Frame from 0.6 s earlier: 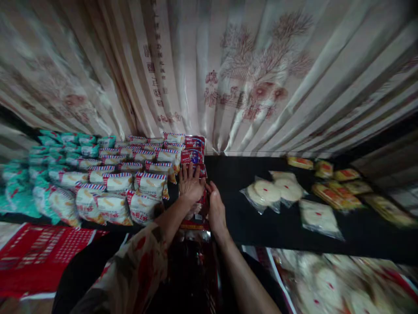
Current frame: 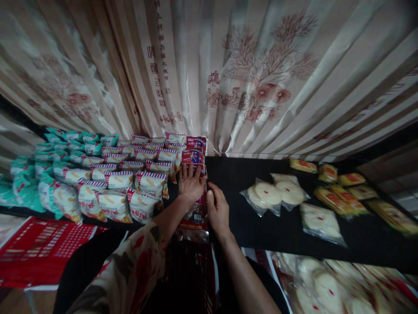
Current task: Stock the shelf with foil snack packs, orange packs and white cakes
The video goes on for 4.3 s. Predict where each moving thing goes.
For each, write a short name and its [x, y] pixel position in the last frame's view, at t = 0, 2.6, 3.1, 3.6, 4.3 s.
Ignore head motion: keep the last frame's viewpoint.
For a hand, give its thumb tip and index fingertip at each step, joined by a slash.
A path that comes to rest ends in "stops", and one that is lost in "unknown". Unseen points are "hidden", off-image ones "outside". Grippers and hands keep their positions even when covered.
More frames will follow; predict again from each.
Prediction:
red and silver foil snack pack: hidden hidden hidden [152, 260] [131, 306]
left hand: [205, 176]/[200, 167] [156, 306]/[162, 303] [132, 276]/[137, 267] [139, 268]/[143, 262] [131, 308]/[143, 284]
right hand: [211, 192]/[208, 184] [137, 294]/[129, 294] [138, 270]/[146, 258] [149, 263]/[149, 263] [131, 291]/[136, 300]

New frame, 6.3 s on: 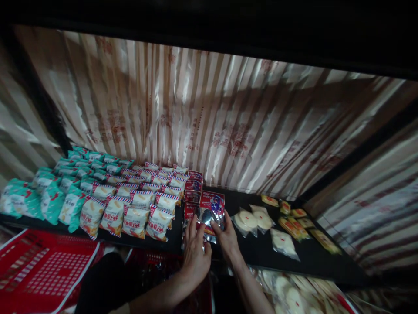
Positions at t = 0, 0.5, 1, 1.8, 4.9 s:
red and silver foil snack pack: [211, 215] [199, 191] [195, 186] [193, 185] [194, 178]
left hand: [205, 245]/[206, 225] [203, 211]/[201, 203] [199, 201]/[197, 194] [195, 200]/[194, 192] unknown
right hand: [213, 220]/[223, 209] [202, 193]/[208, 186] [198, 187]/[203, 179] [196, 187]/[199, 183] [164, 297]/[158, 301]

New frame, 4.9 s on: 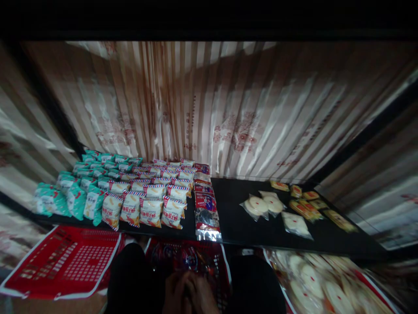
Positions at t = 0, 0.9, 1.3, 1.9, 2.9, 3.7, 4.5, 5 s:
red and silver foil snack pack: hidden [214, 210] [209, 189] [203, 182] stops
right hand: [184, 277]/[179, 281] [223, 215]/[226, 208] [215, 191]/[220, 185] [209, 183]/[209, 179] [207, 182]/[207, 179] [197, 180]/[197, 174] [224, 201]/[223, 199] [220, 211]/[219, 207]

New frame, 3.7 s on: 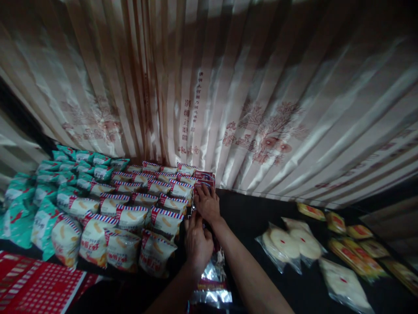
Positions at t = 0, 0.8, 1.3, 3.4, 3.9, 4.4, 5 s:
red and silver foil snack pack: hidden hidden hidden outside outside outside [225, 304]
left hand: [203, 232]/[204, 215] [198, 271]/[194, 242] [201, 283]/[201, 257] unknown
right hand: [196, 196]/[197, 187] [233, 242]/[231, 231] [228, 266]/[225, 247] outside outside outside/[223, 303] outside

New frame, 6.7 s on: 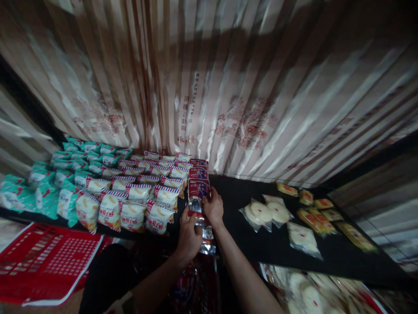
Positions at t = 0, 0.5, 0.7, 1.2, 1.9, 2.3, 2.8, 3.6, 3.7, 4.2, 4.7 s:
red and silver foil snack pack: hidden hidden hidden hidden [171, 290] [172, 295] [174, 299] [177, 277] [179, 272] [215, 292] [211, 253]
left hand: [198, 229]/[199, 214] [199, 229]/[201, 216] [197, 230]/[200, 216] [174, 287]/[181, 283] [164, 303]/[170, 292] outside/[172, 283] outside/[174, 294] [182, 304]/[188, 290] outside/[194, 285] [198, 310]/[196, 273] [201, 268]/[202, 257]
right hand: [206, 196]/[211, 187] [204, 198]/[206, 189] [204, 197]/[206, 189] [185, 268]/[181, 258] [184, 294]/[180, 283] [183, 300]/[179, 273] [180, 304]/[180, 274] outside/[193, 282] outside/[189, 279] [225, 293]/[212, 287] [216, 252]/[220, 239]

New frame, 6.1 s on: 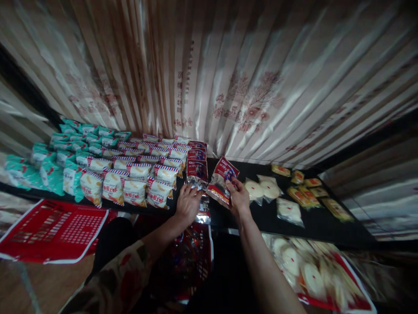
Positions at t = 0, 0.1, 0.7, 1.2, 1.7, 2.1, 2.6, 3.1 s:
red and silver foil snack pack: [222, 181] [222, 182] [220, 183] [207, 184] [199, 179] stops
left hand: [200, 201]/[203, 194] [201, 201]/[202, 195] [208, 206]/[205, 193] [212, 234]/[207, 206] [200, 219]/[204, 209] [199, 218]/[203, 208] [195, 222]/[202, 206] [187, 227]/[185, 219]
right hand: [227, 180]/[231, 177] [227, 180]/[231, 178] [224, 181]/[228, 178] [212, 180]/[215, 175] [202, 175]/[205, 169] [201, 174]/[201, 168] [205, 183]/[206, 176] [211, 219]/[215, 210]

